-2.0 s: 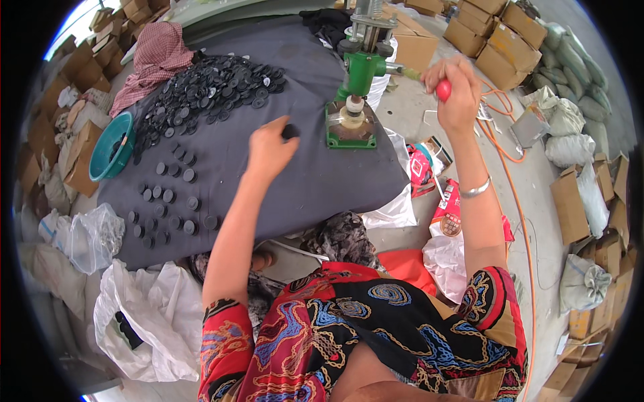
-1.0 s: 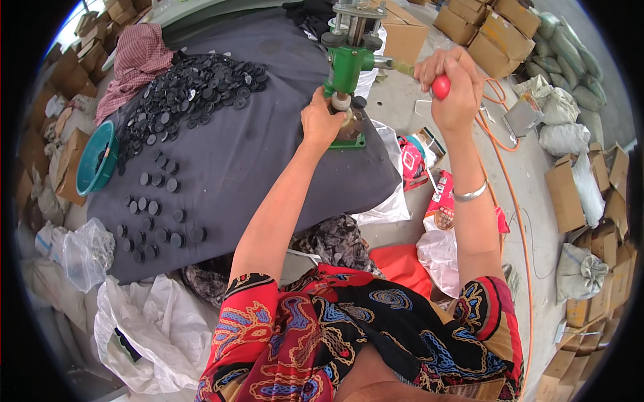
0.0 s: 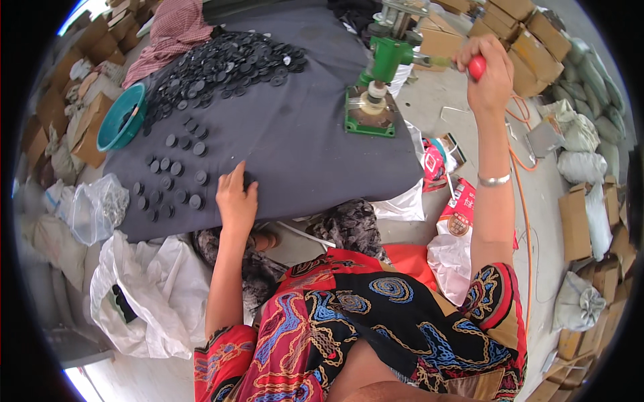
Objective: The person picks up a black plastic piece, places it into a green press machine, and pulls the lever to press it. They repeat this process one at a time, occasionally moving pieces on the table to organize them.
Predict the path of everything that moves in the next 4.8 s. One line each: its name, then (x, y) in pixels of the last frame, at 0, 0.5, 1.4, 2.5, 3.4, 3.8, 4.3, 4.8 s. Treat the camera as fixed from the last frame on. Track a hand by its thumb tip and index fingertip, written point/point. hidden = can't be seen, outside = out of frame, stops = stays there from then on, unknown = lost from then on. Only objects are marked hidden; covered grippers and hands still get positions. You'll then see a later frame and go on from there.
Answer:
press lever with red knob: (460, 64) (458, 51) (463, 65) (456, 85) (460, 47) (463, 48) (458, 75) (441, 98)
round black plastic piece: (248, 180) (363, 98) (368, 97) hidden hidden hidden hidden hidden
round black plastic piece: (195, 201) (195, 201) (195, 201) hidden (323, 120) (366, 100) (368, 97) hidden
left hand: (252, 186)/(242, 164) (361, 106)/(353, 73) (378, 104)/(356, 74) (216, 194)/(201, 181) (327, 131)/(314, 103) (368, 108)/(356, 79) (374, 105)/(356, 76) (271, 146)/(262, 126)
right hand: (483, 42)/(471, 51) (479, 23)/(469, 34) (482, 45)/(474, 56) (479, 85)/(471, 94) (479, 19)/(471, 28) (480, 20)/(472, 30) (479, 65)/(470, 76) (464, 108)/(454, 117)

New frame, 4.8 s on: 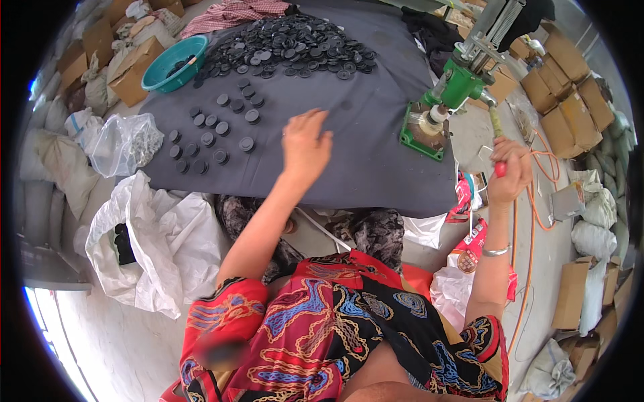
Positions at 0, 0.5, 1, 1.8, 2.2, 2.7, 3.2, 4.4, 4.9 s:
press lever with red knob: (498, 139) (524, 116) (528, 100) (519, 123) (492, 142) (516, 114) (525, 104) (491, 144) (512, 113)
round black plastic piece: (247, 145) (269, 142) (404, 116) (429, 113) hidden hidden hidden hidden hidden
round black plastic piece: (253, 117) (253, 117) (253, 117) (253, 117) (253, 117) (297, 113) (345, 112) hidden hidden
left hand: (328, 134)/(326, 113) (269, 148)/(266, 131) (398, 126)/(397, 98) (431, 125)/(424, 95) (361, 123)/(359, 100) (264, 124)/(259, 109) (347, 121)/(341, 95) (406, 126)/(402, 97) (231, 130)/(229, 124)
right hand: (515, 154)/(504, 159) (545, 101)/(534, 108) (548, 81)/(538, 88) (540, 118)/(529, 125) (498, 167)/(490, 170) (539, 104)/(531, 116) (548, 86)/(539, 94) (491, 165)/(486, 165) (542, 112)/(535, 123)

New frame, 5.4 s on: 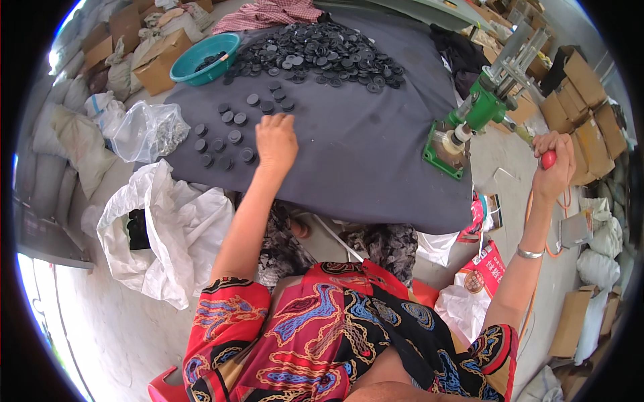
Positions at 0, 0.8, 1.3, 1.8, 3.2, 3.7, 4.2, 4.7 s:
press lever with red knob: (533, 144) (535, 139) (544, 127) (546, 129) (542, 140) (543, 132) (544, 133) (537, 144)
round black plastic piece: hidden (313, 146) (365, 137) hidden hidden hidden hidden (478, 168)
round black plastic piece: (248, 155) (248, 155) (248, 155) (248, 155) (275, 151) (389, 135) (446, 136) (448, 136)
left hand: (288, 131)/(289, 118) (308, 140)/(307, 126) (368, 146)/(365, 119) (451, 145)/(451, 113) (273, 158)/(270, 143) (391, 143)/(391, 130) (448, 143)/(447, 124) (453, 145)/(451, 121)
right hand: (559, 139)/(553, 150) (561, 132)/(554, 141) (568, 108)/(562, 116) (568, 112)/(560, 119) (565, 127)/(557, 134) (568, 116)/(559, 123) (567, 116)/(558, 124) (559, 139)/(549, 146)

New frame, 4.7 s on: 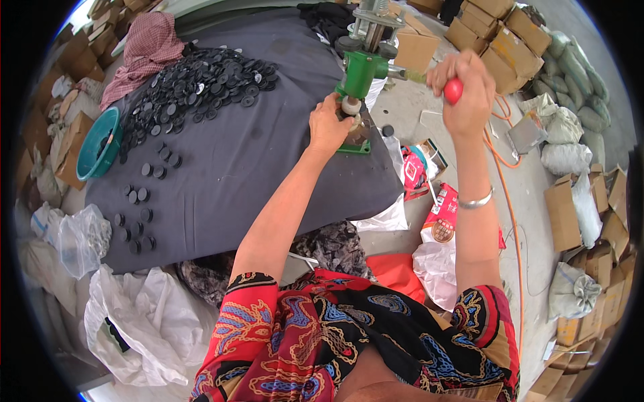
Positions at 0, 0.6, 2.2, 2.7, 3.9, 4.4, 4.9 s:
press lever with red knob: (435, 82) (418, 98) (429, 84) (432, 86) (437, 65) (439, 70) (417, 121)
round black plastic piece: (135, 246) (135, 246) (133, 240) (238, 175) (337, 116) (344, 112) hidden
left hand: (351, 119)/(339, 96) (193, 186)/(174, 173) (142, 234)/(131, 230) (239, 172)/(242, 163) (339, 123)/(329, 94) (350, 117)/(335, 86) (309, 138)/(297, 109)
right hand: (461, 66)/(451, 79) (448, 107)/(442, 118) (466, 71)/(461, 85) (460, 69)/(455, 82) (460, 34)/(450, 47) (461, 40)/(455, 53) (423, 147)/(419, 154)

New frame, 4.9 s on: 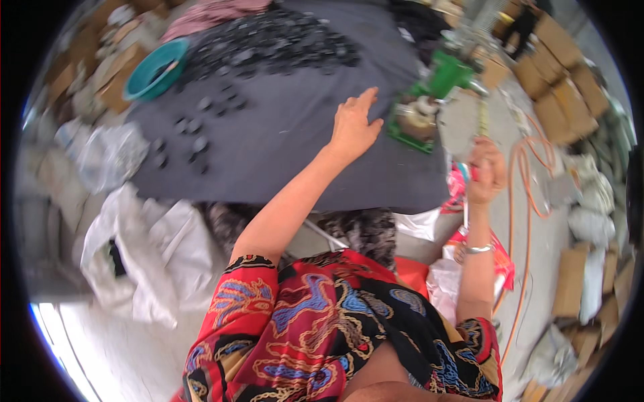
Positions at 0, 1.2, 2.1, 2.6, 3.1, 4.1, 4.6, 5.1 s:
press lever with red knob: (483, 136) (511, 93) (515, 85) (517, 91) (472, 131) (510, 102) (514, 88) (515, 88)
round black plastic piece: (200, 166) (383, 113) (412, 108) (413, 107) hidden hidden hidden (434, 108)
round black plastic piece: (200, 145) (200, 145) (200, 145) (200, 145) (200, 145) (301, 119) (355, 112) (412, 108)
left hand: (377, 122)/(374, 92) (385, 122)/(382, 96) (413, 114)/(410, 87) (422, 116)/(409, 86) (388, 122)/(381, 89) (234, 157)/(228, 143) (354, 123)/(349, 94) (413, 116)/(406, 86)
right hand: (483, 160)/(477, 166) (535, 72)/(527, 81) (545, 59)/(536, 67) (544, 71)/(534, 78) (471, 158)/(465, 160) (538, 87)/(531, 95) (543, 63)/(534, 70) (543, 63)/(532, 72)

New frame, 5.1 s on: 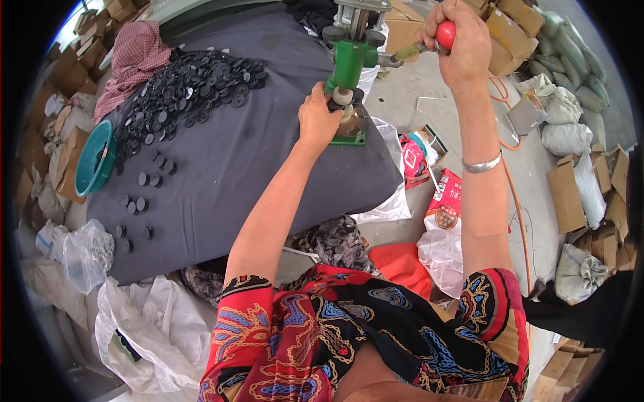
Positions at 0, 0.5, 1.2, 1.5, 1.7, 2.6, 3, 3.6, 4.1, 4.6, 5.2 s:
press lever with red knob: (428, 44) (400, 106) (429, 56) (426, 45) (425, 43) (413, 90) (418, 95) (424, 57) (425, 44) (428, 43) (406, 107)
round black plastic piece: (147, 232) (147, 232) (150, 230) (203, 183) (304, 123) (332, 107) hidden hidden hidden hidden hidden
round black plastic piece: (127, 245) (127, 245) (127, 245) (127, 245) (127, 245) (127, 245) (127, 245) (127, 239) (314, 118) (338, 104) hidden
left hand: (339, 112)/(322, 84) (332, 115)/(312, 82) (158, 229)/(143, 225) (215, 177)/(197, 160) (308, 131)/(295, 103) (340, 113)/(318, 83) (185, 182)/(165, 171) (138, 233)/(125, 232) (322, 123)/(304, 93) (349, 110)/(323, 80) (237, 134)/(221, 115)
right hand: (452, 4)/(442, 19) (420, 123)/(412, 129) (458, 24)/(450, 38) (447, 8)/(438, 20) (447, 3)/(442, 17) (433, 95)/(424, 107) (437, 104)/(431, 111) (455, 29)/(450, 42) (444, 5)/(436, 18) (450, 6)/(445, 20) (422, 131)/(417, 137)

